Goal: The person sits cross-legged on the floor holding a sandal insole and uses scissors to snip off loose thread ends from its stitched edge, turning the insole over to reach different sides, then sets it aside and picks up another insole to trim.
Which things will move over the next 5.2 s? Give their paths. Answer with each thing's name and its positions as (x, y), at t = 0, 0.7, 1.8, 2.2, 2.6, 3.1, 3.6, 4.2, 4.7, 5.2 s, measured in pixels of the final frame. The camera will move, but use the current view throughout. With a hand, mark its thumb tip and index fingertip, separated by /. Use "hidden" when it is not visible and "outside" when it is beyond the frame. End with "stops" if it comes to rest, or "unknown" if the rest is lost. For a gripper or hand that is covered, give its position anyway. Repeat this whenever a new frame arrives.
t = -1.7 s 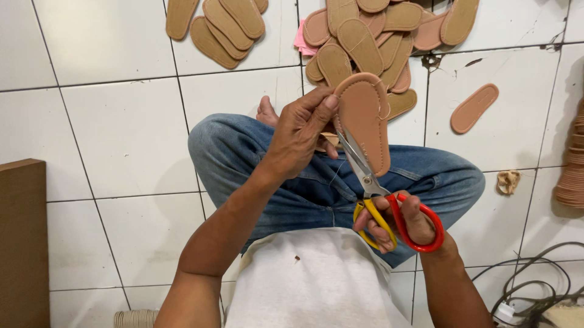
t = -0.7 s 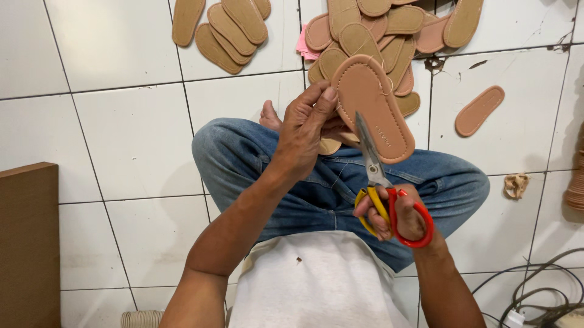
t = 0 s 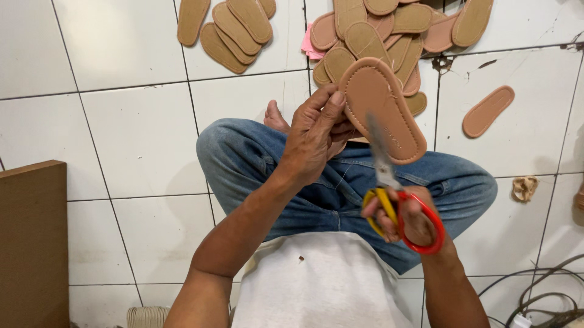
scissors with red and yellow handles: (386, 177) (449, 149) (458, 141) (383, 192) (382, 185) (446, 137) (394, 186) (381, 193) (376, 189) (459, 131)
pink stitched insole with tan underside: (381, 109) (373, 169) (378, 166) (377, 141) (381, 135) (391, 139) (365, 113) (366, 104) (367, 103) (384, 112)
pink stitched insole with tan underside: (343, 156) (338, 176) (342, 183) (346, 170) (342, 167) (353, 121) hidden hidden (325, 96) (341, 108)
left hand: (333, 97)/(354, 94) (374, 145)/(382, 132) (353, 133)/(352, 137) (341, 119)/(342, 123) (341, 118)/(341, 121) (357, 145)/(365, 142) (337, 112)/(347, 119) (336, 109)/(348, 115) (335, 109)/(347, 114) (355, 131)/(365, 139)
right hand: (425, 202)/(372, 210) (405, 176)/(407, 173) (415, 166)/(414, 162) (430, 204)/(370, 232) (412, 207)/(368, 218) (398, 160)/(398, 158) (437, 211)/(373, 214) (433, 209)/(377, 236) (414, 212)/(368, 228) (406, 151)/(404, 159)

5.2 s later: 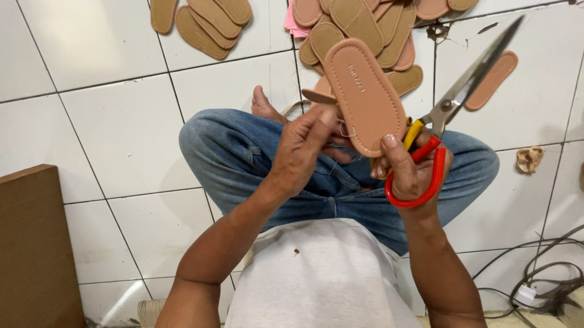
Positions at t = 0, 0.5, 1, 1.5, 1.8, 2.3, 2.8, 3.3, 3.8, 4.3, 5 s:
scissors with red and yellow handles: (442, 113) (402, 135) (378, 188) (382, 191) (376, 185) (374, 181) (367, 176) (442, 114) (452, 122) (442, 129) (434, 141)
pink stitched insole with tan underside: (365, 97) (349, 82) (344, 75) (345, 74) (343, 76) (347, 76) (345, 73) (365, 93) (379, 92) (367, 103) (364, 114)
pink stitched insole with tan underside: (320, 97) (310, 90) hidden hidden hidden (307, 80) (297, 89) (324, 97) (332, 97) (338, 109) (347, 125)
left hand: (335, 120)/(346, 127) (333, 106)/(345, 111) (317, 97)/(337, 96) (316, 97)/(336, 98) (314, 96)/(338, 96) (319, 99)/(338, 105) (318, 98)/(340, 97) (337, 122)/(350, 129) (330, 123)/(337, 129) (327, 111)/(334, 100) (320, 105)/(321, 92)
right hand: (389, 137)/(388, 144) (389, 165)/(372, 162) (427, 204)/(380, 224) (412, 217)/(374, 222) (425, 199)/(380, 218) (429, 189)/(389, 211) (412, 193)/(361, 219) (392, 135)/(388, 140) (400, 138)/(399, 137) (393, 143)/(392, 147) (387, 136)/(404, 130)

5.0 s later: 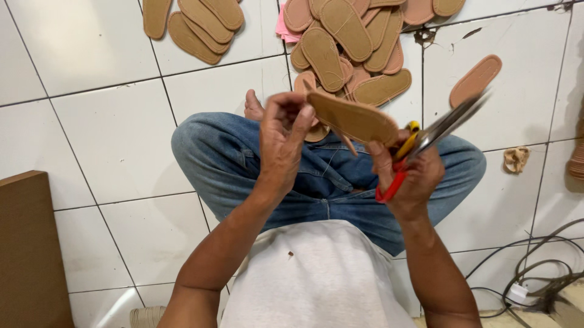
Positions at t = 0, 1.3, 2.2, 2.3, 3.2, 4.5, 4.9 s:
scissors with red and yellow handles: (420, 144) (417, 103) (406, 96) (406, 94) (401, 160) (395, 122) (390, 114)
pink stitched insole with tan underside: (352, 118) (330, 125) (335, 127) (334, 126) (332, 145) (338, 130) (364, 136)
pink stitched insole with tan underside: (336, 129) (318, 121) (315, 116) (313, 114) (300, 99) (298, 107) (312, 120)
left hand: (309, 110)/(311, 97) (337, 137)/(343, 122) (339, 143)/(346, 127) (341, 140)/(348, 123) (322, 135)/(335, 112) (336, 138)/(335, 128) (353, 151)/(351, 131)
right hand: (374, 139)/(391, 134) (379, 127)/(385, 115) (363, 120)/(371, 111) (362, 122)/(370, 110) (387, 182)/(430, 160) (364, 140)/(364, 134) (366, 139)/(364, 135)

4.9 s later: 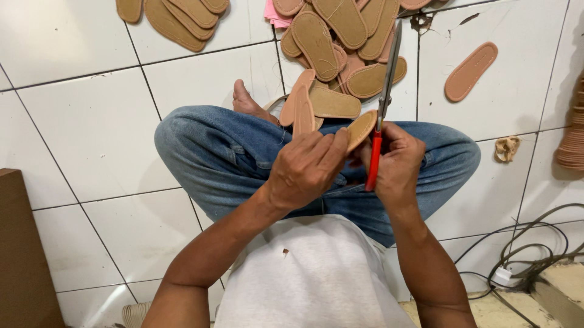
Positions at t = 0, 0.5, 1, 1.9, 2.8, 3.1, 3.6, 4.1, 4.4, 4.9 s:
scissors with red and yellow handles: (382, 109) (387, 144) (374, 143) (378, 178) (387, 182) (398, 177) (379, 141) (360, 186) (354, 187) (355, 184)
pink stitched insole with tan underside: (357, 132) (321, 117) (314, 122) (311, 134) (315, 143) (317, 145) (335, 136) (335, 122) (339, 125) (341, 127)
pink stitched insole with tan underside: (304, 117) hidden hidden hidden hidden hidden hidden (291, 140) (291, 139) (296, 144)
left hand: (345, 149)/(344, 129) (318, 116)/(313, 114) (312, 114)/(314, 103) (307, 128)/(315, 108) (309, 139)/(319, 123) (308, 140)/(320, 125) (311, 121)/(324, 125) (291, 107)/(310, 110) (295, 112)/(315, 113) (299, 114)/(319, 117)
right hand: (358, 135)/(357, 131) (356, 156)/(355, 160) (356, 165)/(399, 144) (433, 189)/(373, 214) (445, 193)/(384, 223) (456, 190)/(392, 219) (339, 172)/(343, 160) (407, 206)/(348, 216) (398, 199)/(350, 228) (392, 200)/(351, 224)

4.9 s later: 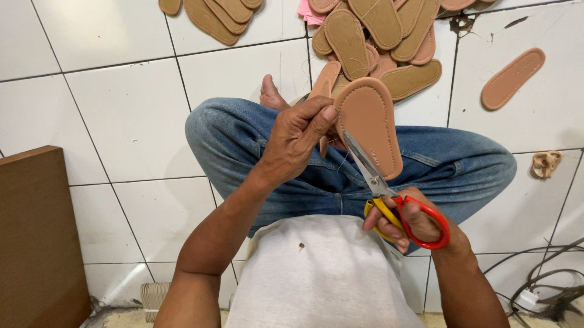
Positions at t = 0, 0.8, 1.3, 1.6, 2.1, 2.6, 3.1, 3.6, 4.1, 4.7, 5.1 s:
scissors with red and yellow handles: (380, 187) (447, 135) (417, 152) (395, 176) (411, 109) (360, 153) (450, 103) (390, 181) (382, 181) stops
pink stitched insole with tan underside: (369, 128) (373, 126) (363, 133) (360, 129) (355, 100) (254, 6) stops
pink stitched insole with tan underside: (324, 141) (325, 110) (339, 144) (336, 147) (319, 144) (319, 152) (370, 163) (372, 96) (377, 108) stops
pink stitched insole with tan underside: (325, 81) (325, 81) (316, 87) (311, 90) (304, 95) (312, 113) (320, 131) (327, 148) (326, 160) (331, 159) (331, 158)
left hand: (330, 111)/(349, 116) (337, 127)/(348, 126) (354, 130)/(352, 135) (350, 125)/(349, 131) (317, 131)/(322, 135) (297, 119)/(309, 118) (348, 115)/(358, 125) (316, 84)/(348, 88) (324, 93)/(349, 101) (322, 92)/(350, 96) (323, 93)/(350, 97)
right hand: (420, 206)/(372, 227) (397, 156)/(392, 156) (407, 175)/(388, 165) (438, 200)/(376, 208) (368, 137)/(370, 136) (323, 186)/(339, 151) (396, 133)/(409, 120) (436, 204)/(370, 211) (430, 195)/(370, 221) (428, 197)/(371, 217) (431, 196)/(374, 220)

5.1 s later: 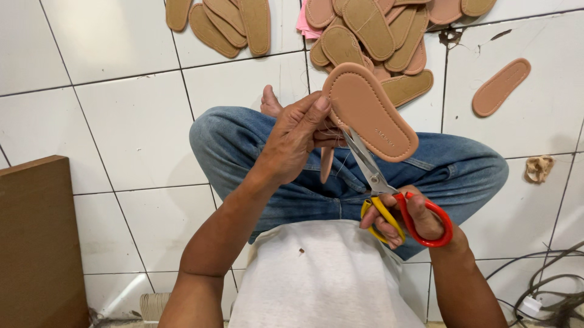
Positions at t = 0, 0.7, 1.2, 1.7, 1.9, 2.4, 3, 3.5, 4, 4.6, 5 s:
scissors with red and yellow handles: (379, 184) (382, 182) (381, 184) (393, 182) (385, 174) (374, 181) (370, 178) (369, 176) (375, 181) (449, 135) (454, 121)
pink stitched insole with tan underside: (370, 112) (372, 117) (375, 121) (375, 114) (371, 114) (376, 124) (379, 122) (382, 121) (385, 123) (384, 134) (386, 131)
pink stitched insole with tan underside: (327, 159) (324, 164) (331, 166) (336, 163) (341, 162) (340, 161) (348, 161) hidden hidden (355, 168) hidden
left hand: (319, 100)/(345, 103) (320, 102)/(347, 109) (325, 107)/(350, 111) (325, 103)/(352, 104) (318, 101)/(343, 102) (321, 109)/(344, 113) (323, 109)/(343, 117) (325, 112)/(348, 111) (332, 118)/(353, 107) (334, 125)/(354, 115) (337, 128)/(344, 127)
right hand: (424, 197)/(371, 223) (416, 205)/(372, 215) (423, 196)/(378, 223) (424, 201)/(375, 216) (415, 192)/(372, 211) (417, 191)/(368, 223) (413, 192)/(368, 223) (410, 189)/(378, 211) (426, 187)/(371, 223) (415, 160)/(409, 165) (420, 149)/(400, 155)

